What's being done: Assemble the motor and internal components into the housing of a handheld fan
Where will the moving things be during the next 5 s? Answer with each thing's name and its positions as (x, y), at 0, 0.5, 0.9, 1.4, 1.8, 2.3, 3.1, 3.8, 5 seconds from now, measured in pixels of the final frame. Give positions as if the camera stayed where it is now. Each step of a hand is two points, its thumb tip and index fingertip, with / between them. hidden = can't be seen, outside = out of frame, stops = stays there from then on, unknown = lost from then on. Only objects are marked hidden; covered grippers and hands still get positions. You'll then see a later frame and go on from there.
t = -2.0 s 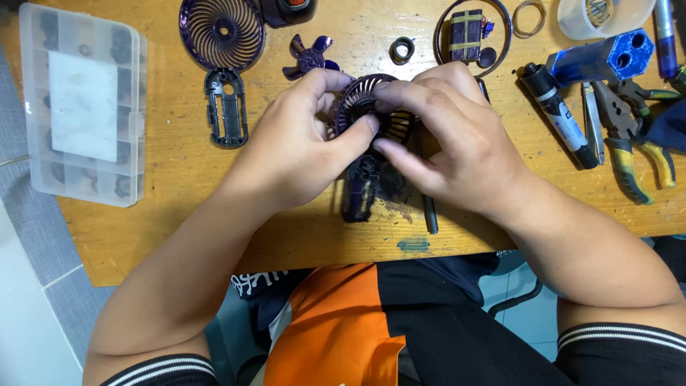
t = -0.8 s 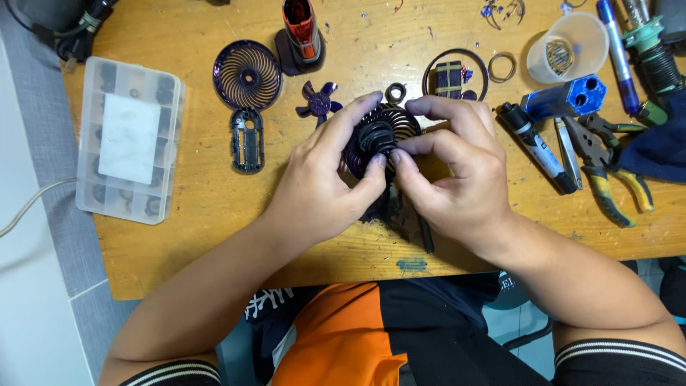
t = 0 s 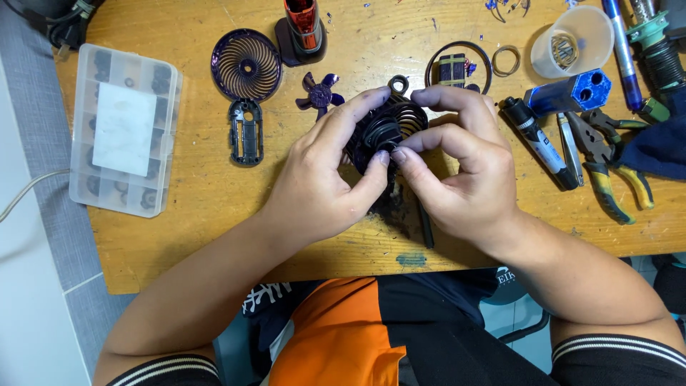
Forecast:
purple fan housing with motor: (384, 142) (386, 144) (384, 145) (382, 143) (381, 143) (384, 150) (383, 151) (385, 158) (381, 151)
left hand: (380, 158)/(385, 90) (386, 159)/(391, 97) (383, 161)/(388, 104) (380, 158)/(379, 97) (380, 159)/(381, 98) (387, 168)/(393, 107) (382, 165)/(386, 107) (382, 170)/(397, 115) (384, 158)/(386, 95)
right hand: (400, 148)/(407, 148) (404, 148)/(410, 150) (406, 150)/(409, 152) (404, 147)/(414, 151) (409, 141)/(416, 141) (415, 134)/(420, 136) (412, 144)/(419, 150) (413, 144)/(422, 152) (410, 143)/(419, 145)

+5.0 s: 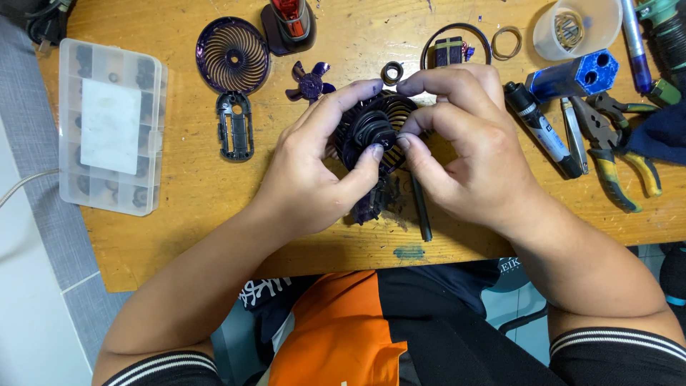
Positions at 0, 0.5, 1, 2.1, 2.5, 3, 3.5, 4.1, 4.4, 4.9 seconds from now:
black rubber O-ring: (388, 137) (390, 141) (387, 141) (386, 139) (388, 140) (376, 130) hidden hidden hidden hidden
left hand: (376, 150)/(376, 83) (378, 153)/(380, 87) (374, 161)/(385, 95) (378, 160)/(391, 102) (377, 162)/(389, 100) (375, 148)/(380, 79) (365, 129)/(378, 78) (374, 169)/(381, 78) (372, 165)/(371, 74) (370, 149)/(377, 80)
right hand: (402, 134)/(413, 135) (403, 134)/(418, 138) (405, 128)/(415, 134) (406, 128)/(412, 132) (409, 128)/(413, 132) (403, 127)/(401, 122) (373, 155)/(392, 118) (383, 143)/(387, 118) (389, 141)/(395, 119) (386, 144)/(394, 120)

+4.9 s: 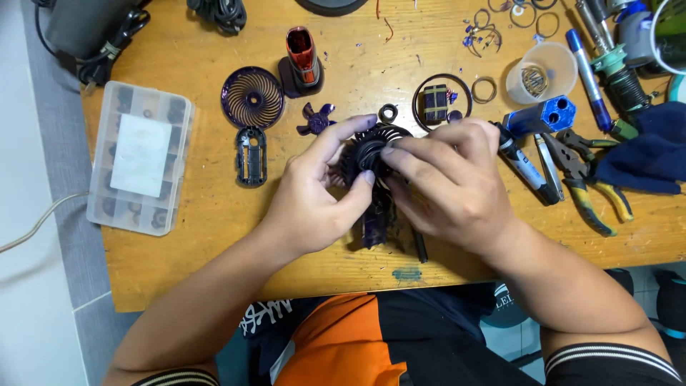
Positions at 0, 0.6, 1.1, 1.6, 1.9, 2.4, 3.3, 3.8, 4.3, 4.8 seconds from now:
purple fan housing with motor: (374, 169) (382, 169) (383, 173) (383, 171) (382, 174) (383, 179) (386, 196) (384, 189) (384, 170) (386, 185)
left hand: (370, 174)/(375, 118) (367, 185)/(375, 120) (362, 187)/(378, 135) (365, 186)/(379, 131) (362, 187)/(380, 136) (363, 190)/(377, 144) (366, 211)/(387, 176) (365, 207)/(380, 170) (367, 184)/(378, 132) (367, 194)/(379, 148)
right hand: (384, 170)/(390, 150) (398, 175)/(401, 126) (397, 186)/(402, 138) (396, 182)/(400, 133) (400, 178)/(399, 133) (400, 183)/(401, 149) (404, 200)/(406, 170) (403, 196)/(400, 160) (395, 184)/(395, 127) (395, 195)/(386, 158)

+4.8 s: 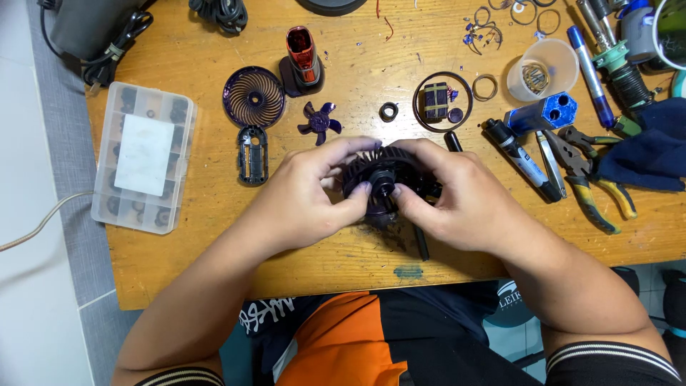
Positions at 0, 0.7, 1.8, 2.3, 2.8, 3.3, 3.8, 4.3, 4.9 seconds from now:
purple fan housing with motor: (387, 182) (391, 180) (392, 171) (391, 177) (393, 175) (389, 162) stops
left hand: (367, 191)/(380, 146) (373, 189)/(383, 152) (360, 183)/(382, 146) (370, 190)/(386, 154) (376, 186)/(385, 144) (368, 178)/(378, 117) (365, 172)/(375, 126) (362, 175)/(376, 132) (362, 174)/(376, 138)
right hand: (396, 192)/(386, 155) (400, 190)/(387, 152) (409, 181)/(399, 135) (404, 185)/(401, 156) (409, 171)/(403, 137) (412, 157)/(409, 120) (418, 158)/(413, 134) (417, 160)/(415, 142) (414, 159)/(415, 154)

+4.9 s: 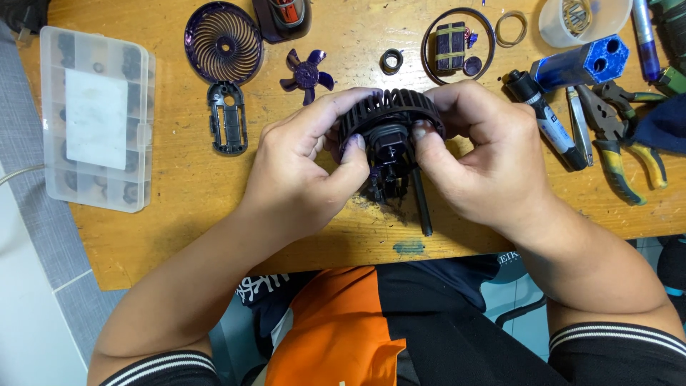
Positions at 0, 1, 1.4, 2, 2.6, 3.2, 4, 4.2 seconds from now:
purple fan housing with motor: (390, 137) (365, 145) (359, 146) (359, 146) (359, 146) (359, 146) (358, 140) (359, 141)
black rubber O-ring: (391, 61) (391, 61) (391, 61) (406, 79) (393, 107) (379, 138) hidden hidden
left hand: (359, 145)/(376, 99) (340, 136)/(349, 96) (323, 119)/(325, 78) (310, 110)/(309, 110) (366, 143)/(380, 146) (370, 148)/(373, 151) (341, 131)/(321, 135) (344, 129)/(336, 118)
right hand: (423, 125)/(425, 118) (470, 64)/(460, 21) unknown

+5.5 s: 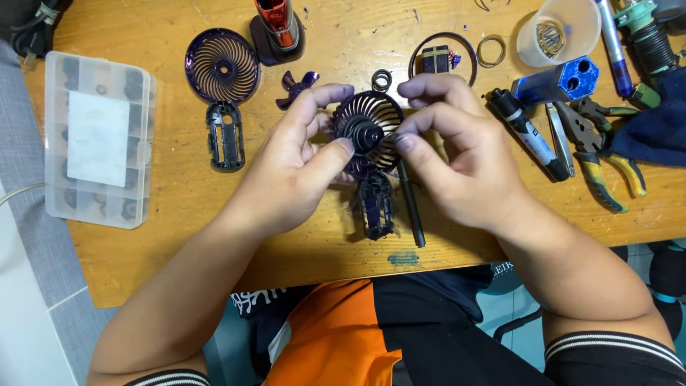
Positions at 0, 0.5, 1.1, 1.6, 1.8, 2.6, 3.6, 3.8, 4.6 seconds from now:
black rubber O-ring: (392, 137) (381, 142) (384, 151) (387, 150) (387, 149) (382, 150) (386, 146) (387, 146) hidden
left hand: (350, 143)/(354, 94) (377, 169)/(357, 82) (376, 162)/(369, 95) (375, 163)/(373, 104) (376, 163)/(374, 103) (367, 157)/(361, 93) (375, 166)/(374, 103) (375, 167)/(375, 104) (363, 149)/(356, 80)
right hand: (403, 140)/(402, 138) (394, 143)/(397, 143) (397, 147)/(402, 151) (405, 142)/(407, 148) (405, 139)/(410, 143) (395, 146)/(404, 150) (404, 134)/(409, 136) (407, 133)/(413, 133) (391, 157)/(402, 120)

